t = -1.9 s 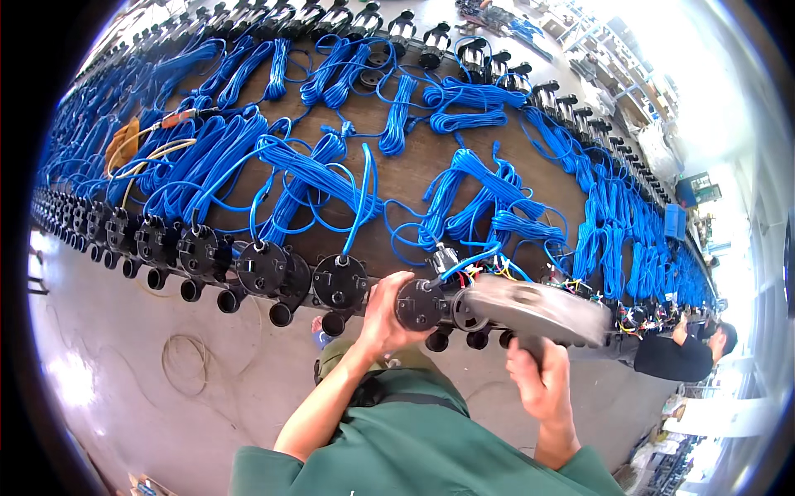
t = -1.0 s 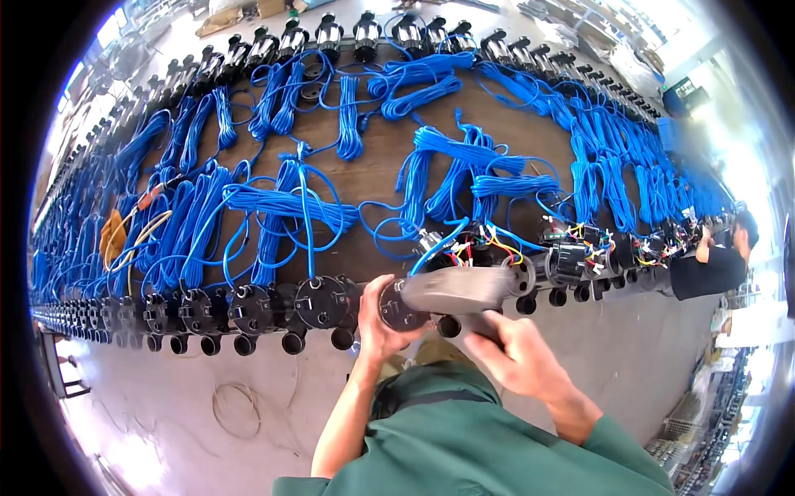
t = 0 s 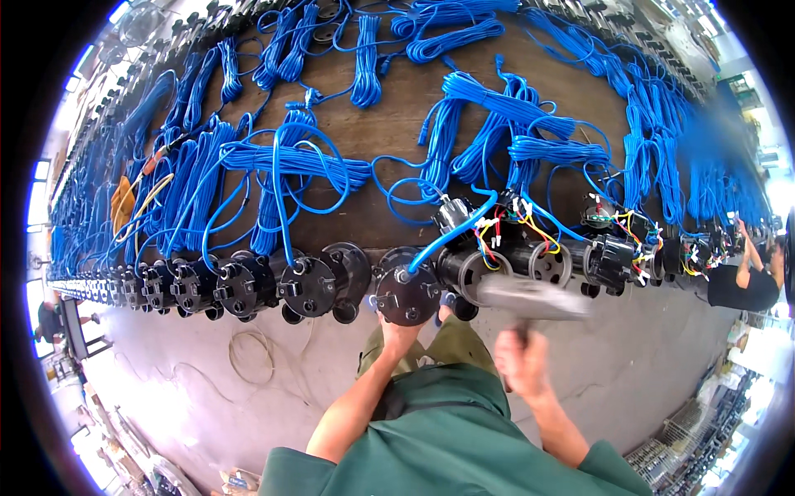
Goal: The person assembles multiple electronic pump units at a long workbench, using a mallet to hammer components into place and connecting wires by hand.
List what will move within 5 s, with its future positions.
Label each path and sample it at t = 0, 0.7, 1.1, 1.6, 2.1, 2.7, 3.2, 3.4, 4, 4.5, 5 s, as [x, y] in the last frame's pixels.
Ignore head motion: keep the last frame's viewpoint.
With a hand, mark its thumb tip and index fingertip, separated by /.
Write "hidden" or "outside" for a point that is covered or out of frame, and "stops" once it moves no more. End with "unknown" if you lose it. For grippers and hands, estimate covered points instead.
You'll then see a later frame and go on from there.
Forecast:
steel hammer with dark handle: [529, 304] [522, 306] [510, 317] [551, 304] [546, 298] [518, 304] [510, 324] [510, 331] [580, 340] [622, 265] [637, 264]
black pump unit with blue cord: [407, 294] [409, 282] [407, 284] [404, 285] [410, 281] [408, 282] [408, 282] [407, 284] [391, 268] [407, 280] [407, 280]
black pump cap with blue cord: [455, 215] [455, 215] [455, 215] [455, 215] [455, 215] [455, 215] [455, 215] [455, 215] [455, 215] [455, 215] [471, 201]
left hand: [426, 312]/[412, 291] [430, 305]/[414, 282] [427, 307]/[412, 284] [418, 306]/[407, 288] [427, 308]/[416, 293] [423, 307]/[410, 288] [427, 309]/[413, 291] [422, 328]/[402, 310] [414, 296]/[408, 312] [602, 269]/[581, 229] [523, 202]/[501, 203]
right hand: [502, 334]/[498, 350] [502, 335]/[505, 353] [501, 345]/[500, 363] [531, 334]/[526, 359] [530, 322]/[526, 348] [501, 334]/[504, 351] [493, 352]/[498, 368] [492, 358]/[496, 372] [564, 356]/[569, 359] [624, 288]/[638, 282] [647, 281]/[659, 276]

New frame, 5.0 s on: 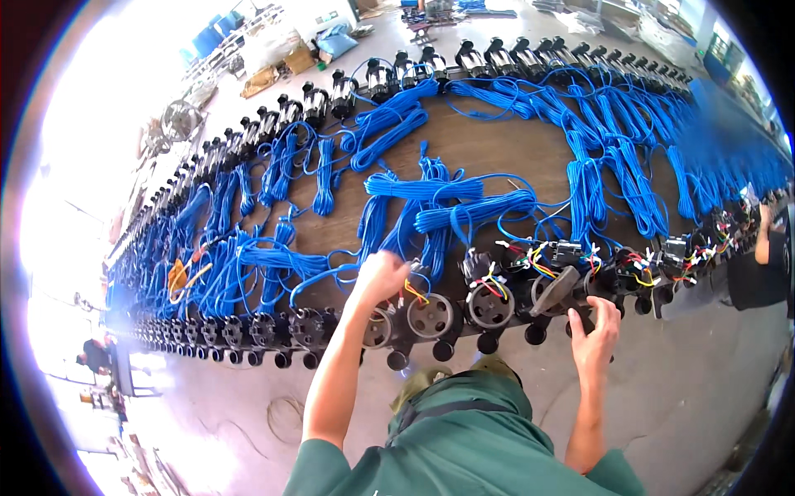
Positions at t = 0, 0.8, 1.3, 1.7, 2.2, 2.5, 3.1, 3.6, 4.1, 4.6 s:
steel hammer with dark handle: [563, 295] [563, 296] [563, 296] [563, 296] [563, 296] [563, 296] [563, 296] [563, 296] [563, 296] [552, 326]
black pump cap with blue cord: [385, 275] [379, 261] [400, 274] [387, 278] [394, 298] [393, 308] [381, 324] [378, 325] [380, 335] [380, 341]
left hand: [413, 268]/[400, 272] [358, 278]/[356, 270] [356, 299]/[368, 294] [362, 300]/[386, 310] [397, 322]/[381, 309] [403, 328]/[362, 311] [394, 358]/[366, 320] [382, 328]/[369, 300] [376, 331]/[372, 310] [374, 334]/[370, 311]
right hand: [574, 311]/[590, 300] [403, 237]/[409, 262] [388, 248]/[376, 263] [374, 251]/[365, 266] [372, 272]/[372, 272] [377, 281]/[375, 282] [364, 305]/[362, 300] [375, 321]/[364, 301] [593, 335]/[604, 313] [527, 346]/[535, 367]

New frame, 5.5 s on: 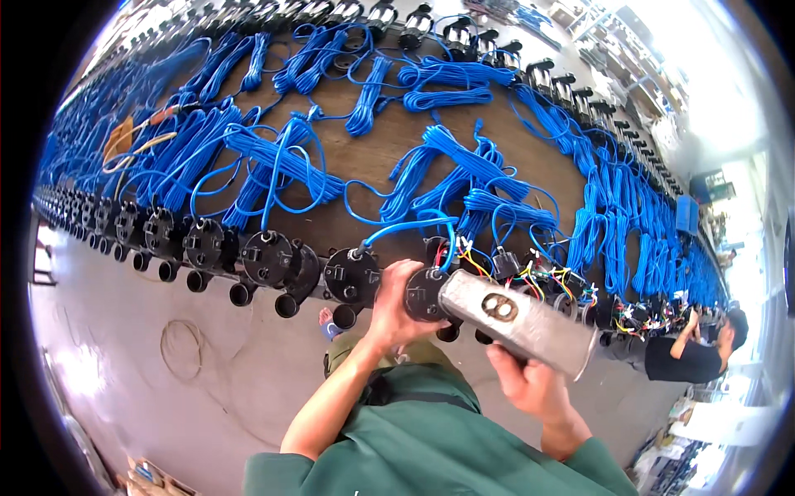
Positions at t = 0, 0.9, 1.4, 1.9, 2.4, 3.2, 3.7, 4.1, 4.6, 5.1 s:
steel hammer with dark handle: [517, 326] [481, 317] [488, 302] [448, 321] [466, 304] [489, 322] [480, 336] [476, 338] [509, 333] [519, 323]
black pump cap with blue cord: [429, 294] [427, 296] [433, 295] [425, 292] [422, 293] [397, 310] stops
left hand: [441, 322]/[421, 264] [441, 319]/[424, 264] [441, 320]/[423, 266] [427, 322]/[400, 265] [428, 317]/[408, 262] [403, 332]/[399, 318] [403, 334]/[396, 315] [405, 326]/[398, 310] [406, 336]/[398, 319] [405, 334]/[397, 316]
right hand: [485, 346]/[486, 324] [459, 338]/[462, 317] [486, 329]/[495, 323] [447, 350]/[460, 330] [470, 326]/[483, 324] [473, 346]/[472, 362] [472, 361]/[473, 381] [464, 364]/[467, 382] [498, 357]/[493, 378] [504, 348]/[501, 370]

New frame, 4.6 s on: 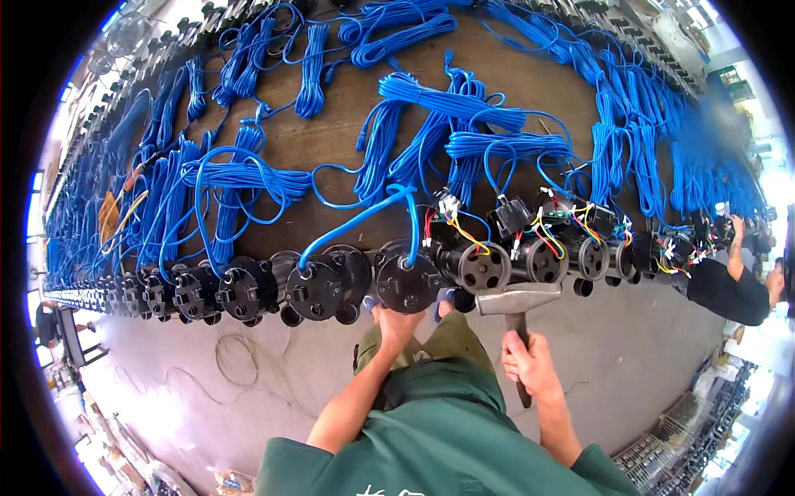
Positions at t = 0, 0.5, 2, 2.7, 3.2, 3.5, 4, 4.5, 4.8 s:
steel hammer with dark handle: [517, 308] [526, 297] [446, 348] [473, 361] [590, 284] [587, 255] [604, 260] [611, 253] [611, 253]
black pump cap with blue cord: [407, 283] [404, 282] [406, 283] [404, 283] [388, 273] [441, 348] stops
black pump cap with blue cord: [437, 223] [437, 223] [437, 223] [437, 223] [437, 223] [430, 232] [391, 217] [475, 176] [489, 177]
left hand: [423, 309]/[413, 291] [422, 307]/[410, 289] [424, 306]/[409, 287] [424, 319]/[408, 319] [410, 299]/[394, 307] [484, 217]/[471, 217] [420, 219]/[425, 207] [470, 213]/[475, 172] [495, 213]/[491, 154]
right hand: [511, 333]/[510, 355] [515, 325]/[516, 348] [456, 344]/[461, 341] [480, 361]/[488, 357] [584, 301]/[595, 305] [590, 280]/[604, 271] [593, 286]/[614, 270] [512, 141]/[484, 170] [496, 102]/[482, 117]

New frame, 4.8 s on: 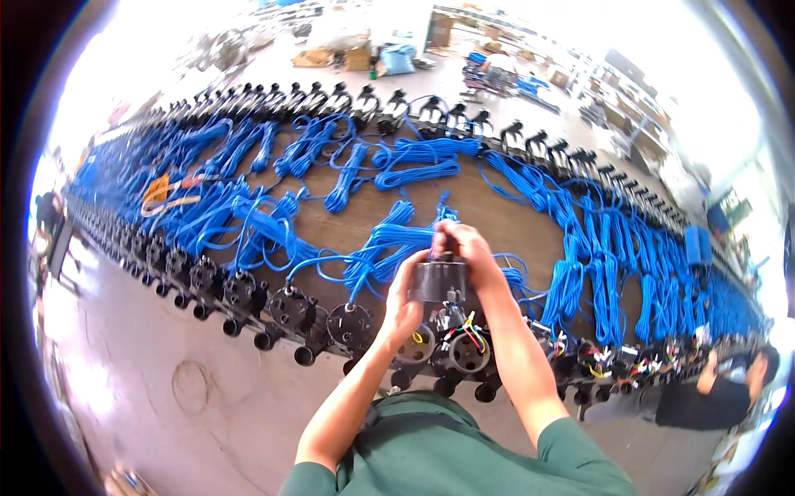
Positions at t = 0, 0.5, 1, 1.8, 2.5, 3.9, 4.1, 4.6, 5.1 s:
steel hammer with dark handle: [538, 356] [538, 356] [538, 356] [538, 356] [538, 356] [538, 356] [530, 360] [544, 388] [470, 375]
black pump cap with blue cord: [439, 279] [454, 308] [462, 312] [452, 318] [441, 323] [422, 338] [413, 345] [411, 353] [413, 353]
left hand: [428, 295]/[430, 252] [437, 315]/[441, 285] [417, 310]/[429, 310] [437, 347]/[423, 345] [436, 345]/[409, 308] [427, 339]/[422, 320] [421, 339]/[417, 319] [419, 343]/[414, 321] [418, 346]/[414, 325]
right hand: [446, 222]/[436, 231] [471, 247]/[453, 260] [452, 270]/[447, 288] [451, 269]/[443, 289] [444, 273]/[435, 293] [452, 304]/[435, 301] [545, 362]/[555, 351] [521, 404]/[526, 412] [457, 389]/[470, 381]

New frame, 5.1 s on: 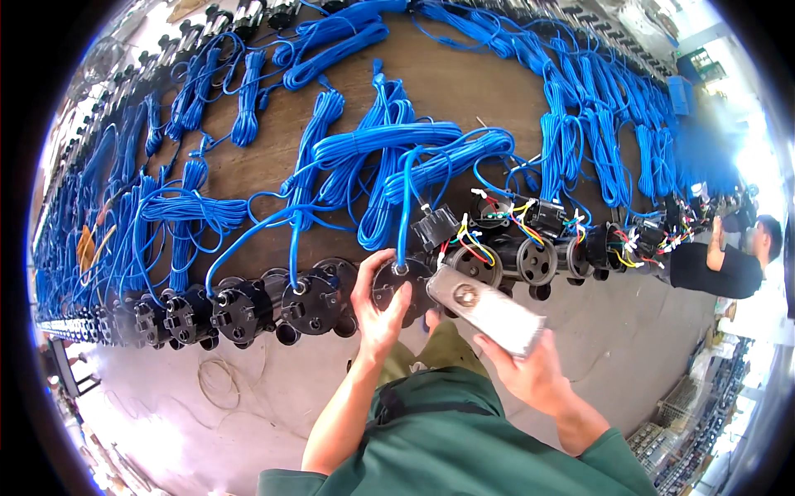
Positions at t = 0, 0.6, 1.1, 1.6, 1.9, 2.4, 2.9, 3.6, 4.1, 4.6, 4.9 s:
steel hammer with dark handle: [486, 312] [408, 300] [476, 274] [471, 297] [465, 299] [503, 305] [496, 315] [446, 382] [442, 378] [468, 314] [511, 308]
black pump cap with blue cord: [402, 289] [413, 278] [416, 277] [406, 282] [403, 282] [395, 295] stops
left hand: [407, 286]/[391, 257] [438, 305]/[397, 248] [436, 303]/[396, 250] [429, 300]/[389, 254] [427, 304]/[380, 250] [421, 314]/[401, 289] [414, 315]/[401, 300] [420, 317]/[400, 296] [421, 322]/[404, 306] stops
right hand: [476, 341]/[490, 325] [434, 326]/[453, 316] [489, 313]/[499, 320] [473, 336]/[482, 331] [473, 341]/[485, 341] [494, 333]/[495, 352] [487, 343]/[493, 363] [464, 376]/[472, 370] [463, 371]/[470, 368] [456, 342]/[468, 347] [491, 337]/[493, 348]

